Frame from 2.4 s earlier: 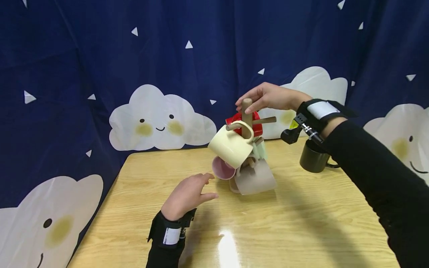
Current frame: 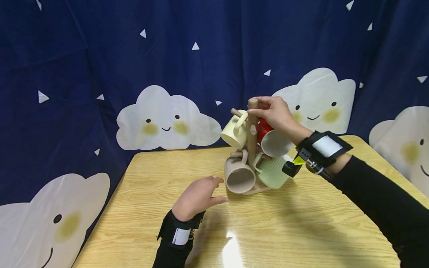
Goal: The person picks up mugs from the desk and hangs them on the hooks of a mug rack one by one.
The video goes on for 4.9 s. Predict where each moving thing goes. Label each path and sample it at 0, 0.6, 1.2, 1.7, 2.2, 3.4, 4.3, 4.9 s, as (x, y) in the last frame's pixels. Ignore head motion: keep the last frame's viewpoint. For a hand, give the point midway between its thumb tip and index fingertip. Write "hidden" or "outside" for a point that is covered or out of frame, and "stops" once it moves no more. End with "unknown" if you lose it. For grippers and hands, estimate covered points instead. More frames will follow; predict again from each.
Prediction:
black mug: (322, 158) (322, 158) (322, 158) (322, 158) (322, 158) (325, 159) (351, 136) (284, 160)
left hand: (227, 191) (219, 186) (214, 183) (214, 183) (215, 185) (218, 186) stops
right hand: (252, 106) (323, 134) (338, 146) (330, 149) (313, 171) (344, 161) (379, 142) (314, 156)

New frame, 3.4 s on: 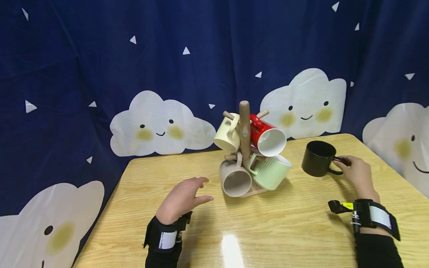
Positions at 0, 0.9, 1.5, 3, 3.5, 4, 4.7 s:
black mug: (318, 159) (342, 135) (276, 161) (238, 191) (236, 188) (230, 180) (232, 153)
left hand: (212, 189) (212, 189) (213, 189) (243, 180) (239, 177) (229, 170) (226, 142)
right hand: (337, 159) (370, 139) (306, 156) (261, 177) (283, 158) (311, 149) (313, 160)

